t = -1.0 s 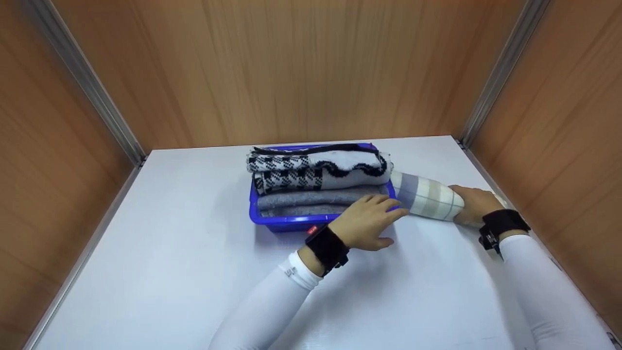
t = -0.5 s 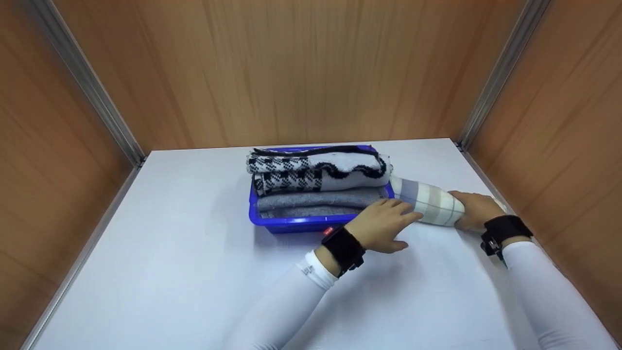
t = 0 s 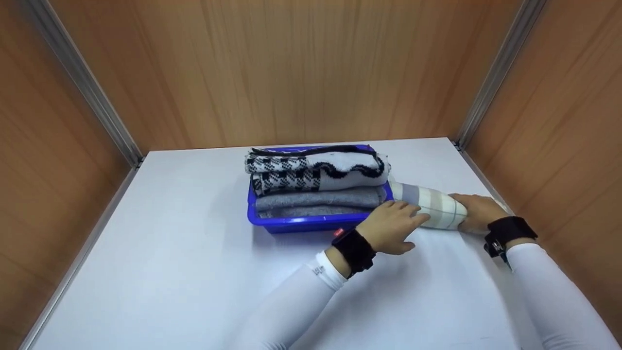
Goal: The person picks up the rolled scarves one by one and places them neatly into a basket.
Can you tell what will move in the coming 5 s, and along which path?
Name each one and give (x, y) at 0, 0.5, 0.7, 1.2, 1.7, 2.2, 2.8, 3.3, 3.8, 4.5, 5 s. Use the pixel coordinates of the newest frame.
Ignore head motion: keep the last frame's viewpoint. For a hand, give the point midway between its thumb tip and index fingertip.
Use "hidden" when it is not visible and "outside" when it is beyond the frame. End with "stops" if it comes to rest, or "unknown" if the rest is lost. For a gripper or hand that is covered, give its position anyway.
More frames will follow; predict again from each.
rolled cream and gray plaid scarf: (434, 208) (439, 212) (441, 214) (443, 218) (445, 222) (445, 223) (443, 225) (441, 228) (442, 229) (444, 222) (448, 213)
left hand: (417, 233) (425, 232) (424, 230) (421, 229) (420, 227) (419, 223) (416, 222) (413, 226) (414, 226) (423, 228) (427, 215)
right hand: (445, 214) (450, 216) (450, 217) (451, 220) (456, 222) (456, 221) (454, 224) (457, 227) (458, 225) (457, 212) (458, 202)

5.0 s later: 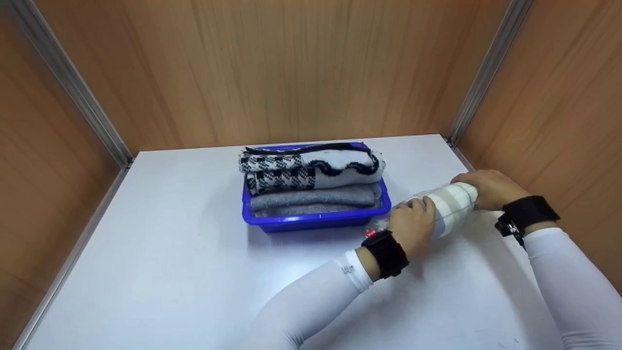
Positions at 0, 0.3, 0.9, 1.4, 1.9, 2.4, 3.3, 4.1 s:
rolled cream and gray plaid scarf: (442, 209) (442, 201) (442, 192) (438, 185) (427, 183) (415, 182) (390, 183) (365, 187)
left hand: (421, 211) (422, 209) (421, 201) (416, 194) (401, 191) (390, 190) (359, 188) (334, 192)
right hand: (452, 198) (451, 193) (452, 183) (453, 175) (445, 175) (439, 174) (417, 176) (397, 180)

